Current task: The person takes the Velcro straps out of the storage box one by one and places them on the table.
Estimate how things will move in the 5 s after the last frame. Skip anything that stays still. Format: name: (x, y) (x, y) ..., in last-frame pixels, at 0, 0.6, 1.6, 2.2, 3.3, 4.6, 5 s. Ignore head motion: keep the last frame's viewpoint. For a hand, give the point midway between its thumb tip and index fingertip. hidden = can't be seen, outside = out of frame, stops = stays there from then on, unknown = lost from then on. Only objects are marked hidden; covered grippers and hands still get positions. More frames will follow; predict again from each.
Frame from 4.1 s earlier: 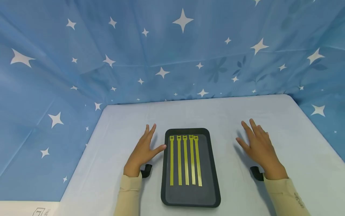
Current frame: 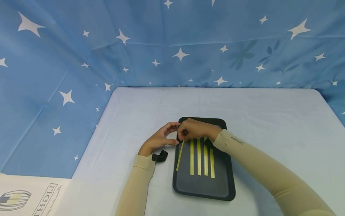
yellow Velcro strap: (182, 148) (182, 126) (209, 115) (231, 117) (240, 139) (239, 143) (239, 143)
right hand: (185, 141) (187, 127) (212, 115) (235, 118) (243, 138) (245, 139) (243, 131)

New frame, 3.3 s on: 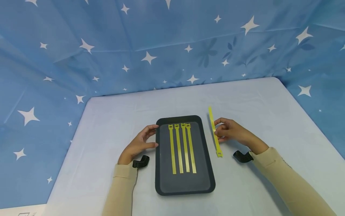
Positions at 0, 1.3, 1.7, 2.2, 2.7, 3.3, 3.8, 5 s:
right hand: (217, 130) (218, 131) (214, 124) (204, 123) (194, 126) (181, 129) (174, 134) (170, 140)

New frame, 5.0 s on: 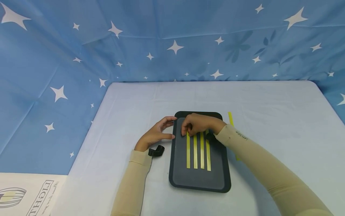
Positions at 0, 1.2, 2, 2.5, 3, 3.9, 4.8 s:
yellow Velcro strap: (188, 143) (186, 126) (194, 118) (208, 116) (224, 116) (248, 120) (250, 132)
right hand: (189, 135) (187, 126) (197, 120) (211, 120) (227, 120) (251, 124) (252, 132)

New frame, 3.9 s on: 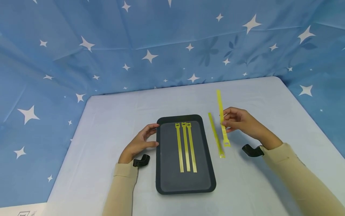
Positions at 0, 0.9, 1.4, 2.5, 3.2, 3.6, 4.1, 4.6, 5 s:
yellow Velcro strap: (222, 118) (226, 129) (225, 132) stops
right hand: (225, 121) (229, 129) (229, 132) (231, 129) (224, 123) (217, 123) (208, 123) (200, 126) (194, 130)

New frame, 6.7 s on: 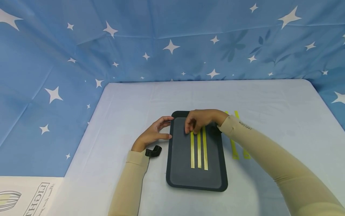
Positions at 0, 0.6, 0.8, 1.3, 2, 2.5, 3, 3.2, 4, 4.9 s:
yellow Velcro strap: (192, 143) (191, 143) (190, 141) (185, 125) (187, 117) (198, 117) (212, 117) (219, 117) (242, 119) (253, 126)
right hand: (193, 134) (193, 136) (193, 135) (186, 126) (192, 121) (202, 120) (215, 118) (221, 118) (244, 120) (256, 126)

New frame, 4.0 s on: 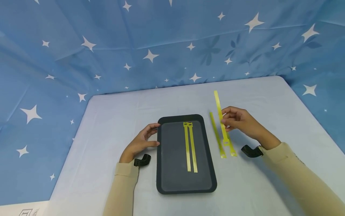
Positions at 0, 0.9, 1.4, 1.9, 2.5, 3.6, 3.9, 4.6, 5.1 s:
yellow Velcro strap: (222, 118) (233, 124) (236, 129) (236, 132) stops
right hand: (224, 119) (236, 124) (238, 129) (239, 131) (240, 129) (222, 118) (218, 118) (207, 120) (199, 124)

